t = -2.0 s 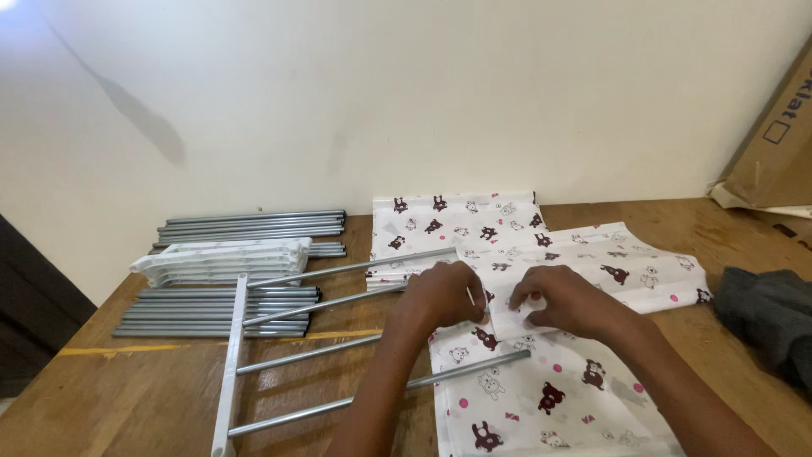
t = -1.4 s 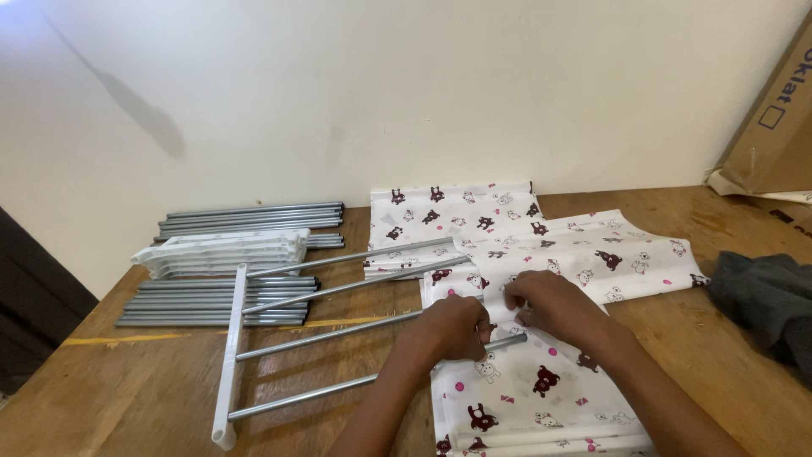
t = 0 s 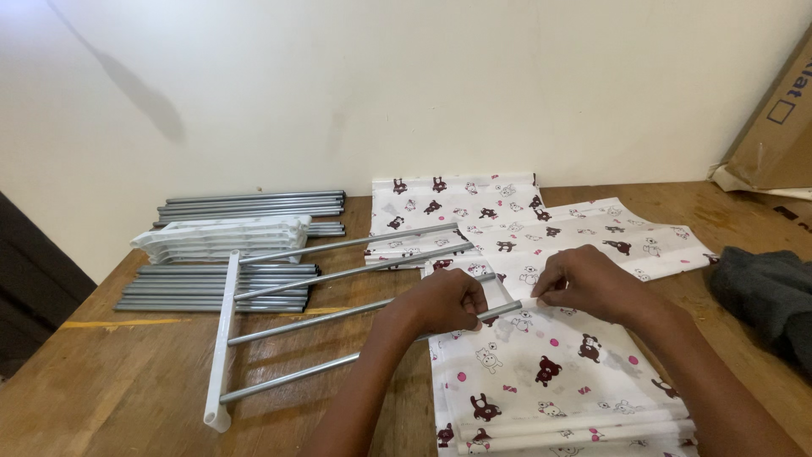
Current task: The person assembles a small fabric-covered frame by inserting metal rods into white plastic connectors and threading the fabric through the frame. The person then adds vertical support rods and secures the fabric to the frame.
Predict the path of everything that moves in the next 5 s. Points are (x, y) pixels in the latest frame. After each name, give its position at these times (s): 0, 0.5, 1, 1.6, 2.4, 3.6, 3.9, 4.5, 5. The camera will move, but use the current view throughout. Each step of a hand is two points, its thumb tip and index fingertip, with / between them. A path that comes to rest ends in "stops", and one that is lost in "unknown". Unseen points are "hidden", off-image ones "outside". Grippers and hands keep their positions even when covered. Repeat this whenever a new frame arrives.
rack frame of four metal rods on a white connector: (348, 305) (346, 303) (359, 291) (361, 267) (361, 260) (344, 263) (355, 264) (358, 265) (358, 246)
white bear-print fabric sheet: (586, 249) (579, 253) (593, 244) (588, 245) (612, 253) (594, 262) (603, 261) (598, 261) (588, 236)
left hand: (476, 331)/(476, 315) (472, 331)/(476, 313) (251, 286)/(224, 298) (247, 271)/(250, 285) (246, 261)/(250, 273) (214, 252)/(225, 269) (229, 254)/(239, 269) (246, 255)/(254, 268) (256, 245)/(265, 260)
right hand: (539, 302)/(538, 295) (521, 310)/(519, 299) (479, 247)/(497, 243) (489, 235)/(490, 216) (490, 209)/(511, 200) (482, 213)/(481, 203) (478, 203)/(484, 206) (487, 248)/(514, 239) (476, 228)/(493, 216)

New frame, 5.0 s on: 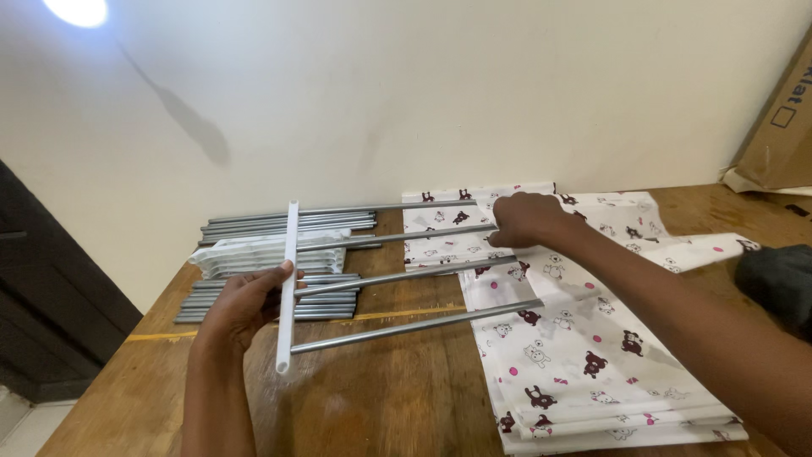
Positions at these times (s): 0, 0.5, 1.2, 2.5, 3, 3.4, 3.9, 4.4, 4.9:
rack frame of four metal rods on a white connector: (387, 264) (400, 263) (509, 279) (506, 288) (474, 317) (472, 314) (472, 314) (472, 314) (445, 321)
white bear-print fabric sheet: (609, 249) (587, 247) (552, 279) (539, 282) (488, 309) (485, 309) (485, 309) (485, 309) (462, 318)
white plastic connector bar: hidden hidden hidden hidden (269, 247) (259, 249) (328, 244) (590, 248) (672, 284)
left hand: (289, 266)/(296, 281) (306, 263)/(314, 277) (405, 274)/(407, 288) (394, 286)/(403, 298) (380, 308)/(376, 323) (317, 278)/(311, 283) (348, 250)/(348, 250) (587, 246)/(592, 255) (539, 250)/(527, 249)
right hand: (498, 244)/(513, 233) (471, 242)/(492, 247) (423, 269)/(439, 271) (387, 295)/(406, 250) (321, 244)/(326, 237) (318, 248)/(323, 242) (396, 248)/(403, 236) (619, 214)/(591, 233) (652, 229)/(642, 216)

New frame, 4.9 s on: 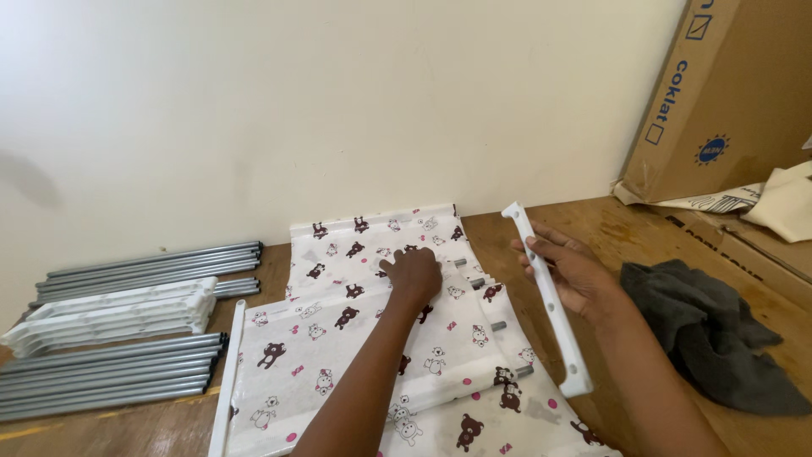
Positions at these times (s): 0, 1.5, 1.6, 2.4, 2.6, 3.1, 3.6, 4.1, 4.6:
rack frame of four metal rods on a white connector: (349, 355) (364, 338) (363, 338) (373, 339) (374, 341) (380, 347) (376, 348) (371, 337) (367, 341)
white bear-print fabric sheet: (362, 353) (374, 337) (373, 337) (381, 338) (383, 340) (389, 345) (386, 346) (379, 336) (374, 339)
white plastic connector bar: (548, 298) (534, 286) (534, 286) (547, 287) (547, 288) (550, 291) (540, 291) (518, 275) (513, 274)
left hand: (439, 266)/(429, 267) (470, 215)/(467, 219) (470, 215)/(467, 219) (506, 240)/(497, 216) (522, 262)/(511, 249) (519, 263)/(510, 259) (501, 262)/(497, 262) (481, 250)/(473, 249) (507, 297)/(501, 295)
right hand: (532, 239)/(524, 226) (521, 231)/(509, 212) (521, 231)/(510, 212) (525, 229)/(513, 211) (522, 231)/(510, 214) (518, 229)/(506, 217) (515, 231)/(507, 216) (514, 270)/(498, 239) (511, 267)/(499, 240)

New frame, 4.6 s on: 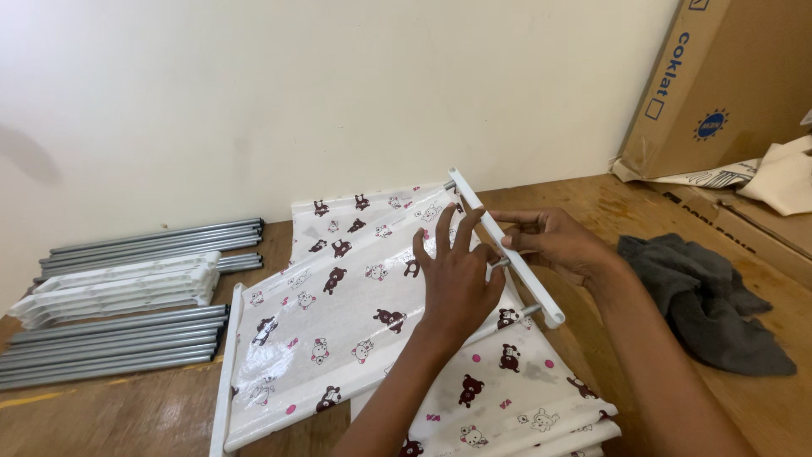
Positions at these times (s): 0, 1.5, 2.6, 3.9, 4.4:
rack frame of four metal rods on a white connector: (362, 311) (348, 307) (379, 290) (382, 262) (381, 261)
white bear-print fabric sheet: (368, 307) (358, 303) (391, 285) (392, 260) (392, 260)
white plastic connector bar: (505, 246) (485, 234) (497, 229) (531, 236) (528, 240)
left hand: (498, 269)/(493, 267) (510, 288)/(506, 284) (279, 282)/(251, 289) (236, 243)/(235, 235) (243, 241)/(236, 226)
right hand: (503, 240)/(492, 215) (505, 243)/(497, 231) (508, 233)/(490, 222) (518, 213)/(519, 194) (507, 215)/(514, 186)

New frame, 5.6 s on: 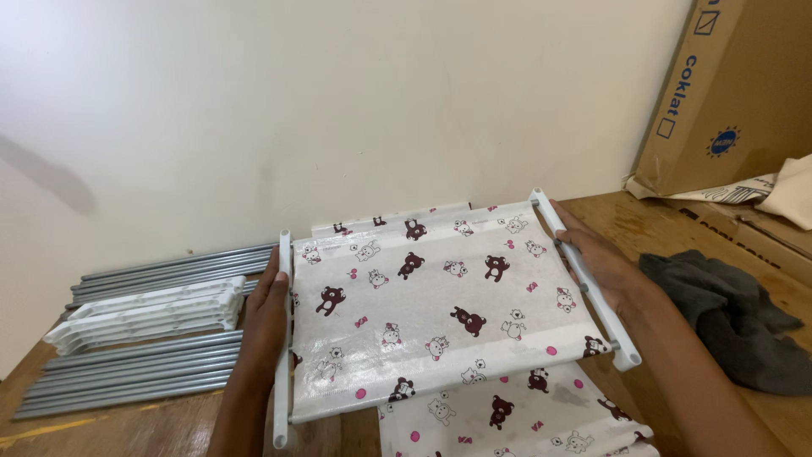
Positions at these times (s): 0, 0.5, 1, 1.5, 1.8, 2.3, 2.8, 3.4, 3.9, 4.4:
rack frame of four metal rods on a white connector: (425, 311) (424, 265) (421, 270) (419, 285) (421, 291) (423, 292) (414, 295) stops
white bear-print fabric sheet: (438, 308) (434, 264) (430, 267) (428, 282) (430, 290) (432, 291) (423, 294) stops
white plastic connector bar: (585, 277) (570, 245) (562, 248) (539, 255) (537, 262) (538, 260) (524, 261) stops
single gray metal rod: hidden hidden hidden hidden hidden hidden hidden (103, 365) (115, 359) (178, 238)
left hand: (281, 276)/(279, 252) (292, 280)/(299, 263) (293, 287)/(298, 269) (307, 306)/(306, 291) (310, 316)/(303, 292) (317, 328)/(312, 301) (296, 277)/(291, 266) (157, 315)/(162, 314) (186, 330)/(192, 327) (254, 304)/(265, 297)
right hand: (566, 236)/(556, 212) (574, 218)/(550, 235) (575, 208)/(547, 219) (558, 281)/(543, 261) (557, 291)/(546, 266) (556, 290)/(549, 264) (483, 265)/(476, 226) (217, 340)/(216, 338) (228, 341)/(227, 336) (317, 285)/(321, 287)

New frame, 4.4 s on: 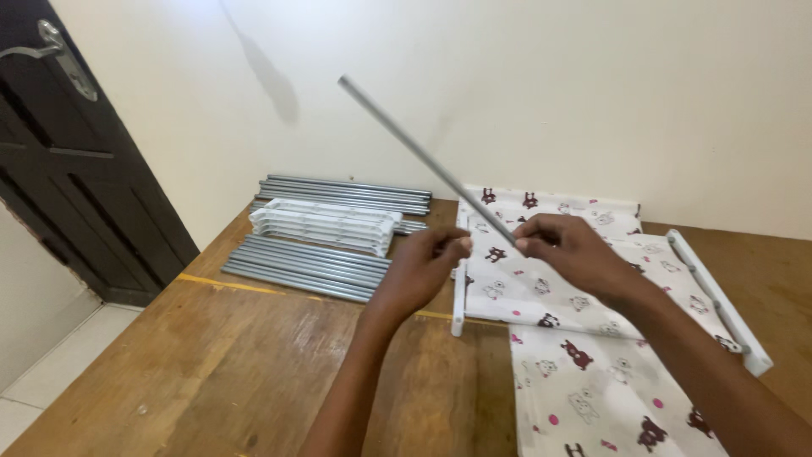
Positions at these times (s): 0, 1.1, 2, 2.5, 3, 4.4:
single gray metal rod: (431, 164) outside (788, 156) (769, 142) (761, 147) (661, 227)
left hand: (469, 244)/(466, 241) (725, 296)/(720, 283) (579, 283)/(574, 257) (578, 284)/(568, 264) (575, 283)/(567, 263) (529, 234)/(525, 227)
right hand: (518, 246)/(515, 249) (751, 271)/(743, 286) (711, 215)/(713, 218) (704, 212)/(710, 218) (698, 217)/(699, 218) (565, 252)/(570, 245)

